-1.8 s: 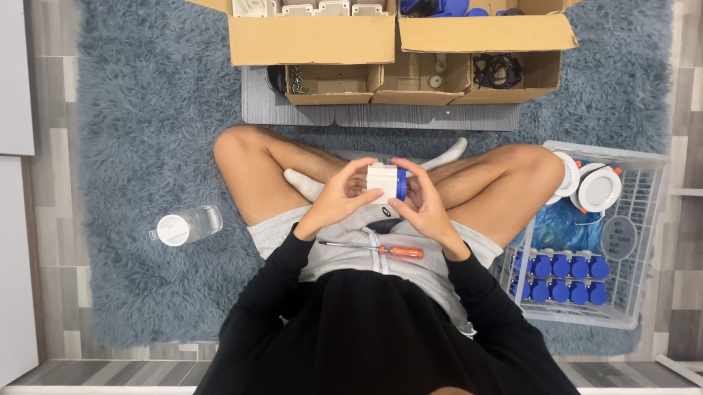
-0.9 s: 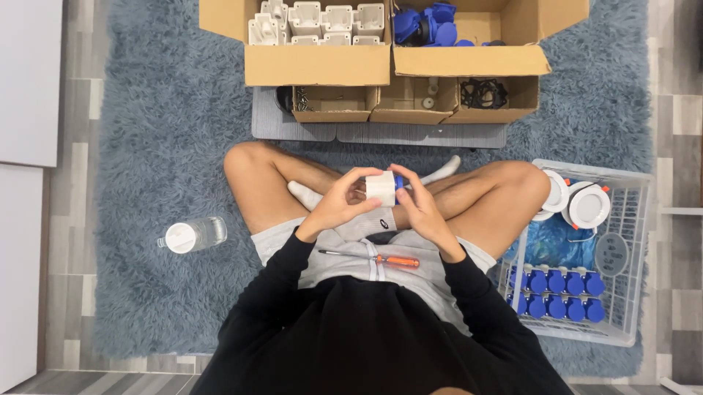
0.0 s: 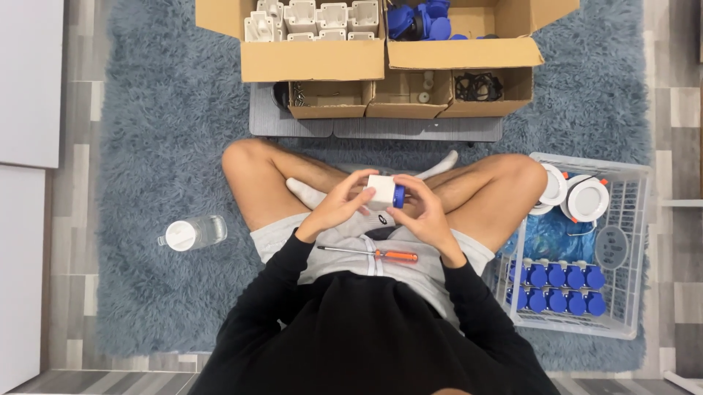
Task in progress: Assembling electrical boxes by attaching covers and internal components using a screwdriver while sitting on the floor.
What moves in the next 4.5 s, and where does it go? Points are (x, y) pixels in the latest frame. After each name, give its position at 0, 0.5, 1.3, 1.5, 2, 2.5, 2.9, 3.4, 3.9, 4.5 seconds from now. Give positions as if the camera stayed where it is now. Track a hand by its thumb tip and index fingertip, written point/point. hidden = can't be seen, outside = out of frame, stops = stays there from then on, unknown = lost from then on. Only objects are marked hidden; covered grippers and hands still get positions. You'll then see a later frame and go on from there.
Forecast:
assembled white box with blue cover: (384, 192) (391, 195) (392, 196) (394, 192) (468, 223) (535, 266) (525, 266) (520, 260) (522, 254) hidden
left hand: (375, 192)/(379, 170) (384, 209)/(385, 181) (387, 213)/(387, 179) (385, 208)/(382, 176) (403, 228)/(411, 198) (402, 227)/(409, 209) (394, 227)/(399, 209) (387, 221)/(392, 202) (330, 190)/(329, 179) (164, 260)/(168, 263)
right hand: (386, 211)/(394, 178) (409, 190)/(402, 170) (392, 212)/(397, 181) (396, 210)/(401, 179) (464, 239)/(480, 217) (527, 264)/(544, 254) (511, 262)/(524, 254) (507, 254)/(509, 250) (508, 251)/(515, 244) (627, 294)/(619, 316)

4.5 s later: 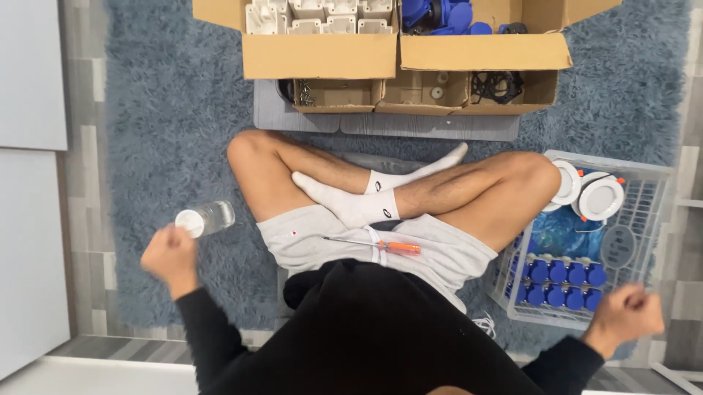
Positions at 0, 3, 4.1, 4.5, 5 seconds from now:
blue socket cover with black core: hidden outside (384, 114) (392, 115) (395, 113)
left hand: (175, 233)/(178, 236) outside (387, 124)/(392, 124) (393, 125)/(398, 128) (398, 127)/(397, 129)
right hand: (643, 285)/(630, 307) (529, 137)/(534, 139) (482, 69)/(497, 81) (477, 70)/(501, 69) (493, 83)/(509, 75)

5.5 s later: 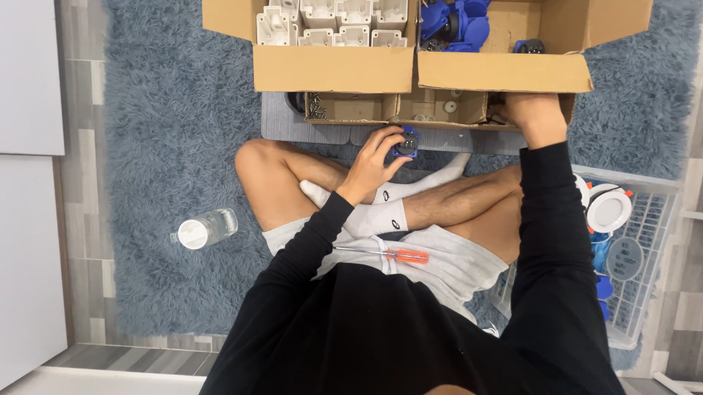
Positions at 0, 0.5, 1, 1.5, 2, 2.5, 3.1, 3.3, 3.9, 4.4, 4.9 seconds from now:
thin black rubber gasket: hidden (505, 107) (514, 130) (426, 170) (415, 163) (410, 151) (411, 149) (411, 150) (411, 149) (409, 151) (407, 155)
left hand: (410, 156)/(404, 140) (410, 158)/(404, 138) (411, 163)/(405, 139) (415, 167)/(420, 165) (402, 170)/(404, 171) (399, 157)/(403, 156) (401, 157)/(404, 156) (402, 157)/(405, 157) (399, 157)/(404, 158) (408, 162)/(398, 139) (404, 170)/(392, 140)
right hand: (497, 113)/(516, 96) (510, 99)/(513, 87) (535, 130)/(534, 122) (436, 167)/(435, 165) (430, 167)/(429, 168) (421, 155)/(418, 153) (422, 154)/(419, 152) (422, 155)/(418, 154) (423, 158)/(419, 159) (422, 159)/(419, 160) (419, 168)/(417, 165)

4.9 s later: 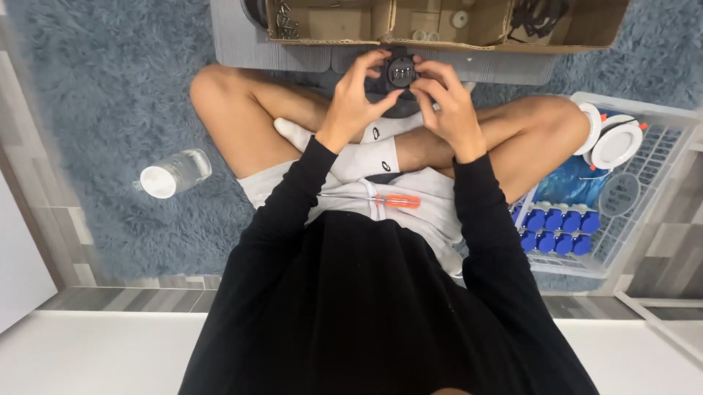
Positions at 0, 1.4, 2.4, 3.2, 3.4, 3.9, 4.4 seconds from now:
blue socket cover with black core: (401, 71) (403, 89) (324, 103) (293, 112) (298, 111) (324, 107) (400, 141)
thin black rubber gasket: (401, 74) (403, 85) (328, 100) (295, 108) (299, 107) (328, 104) hidden
white plastic box housing: outside outside outside outside outside (398, 95) (420, 146)
left hand: (397, 94)/(383, 52) (397, 103)/(398, 75) (313, 101)/(325, 61) (288, 127)/(285, 79) (295, 124)/(293, 80) (330, 123)/(316, 73) (412, 169)/(403, 130)
right hand: (415, 91)/(414, 88) (416, 78)/(415, 71) (329, 85)/(324, 74) outside outside (404, 113)/(419, 105) (395, 155)/(418, 105)

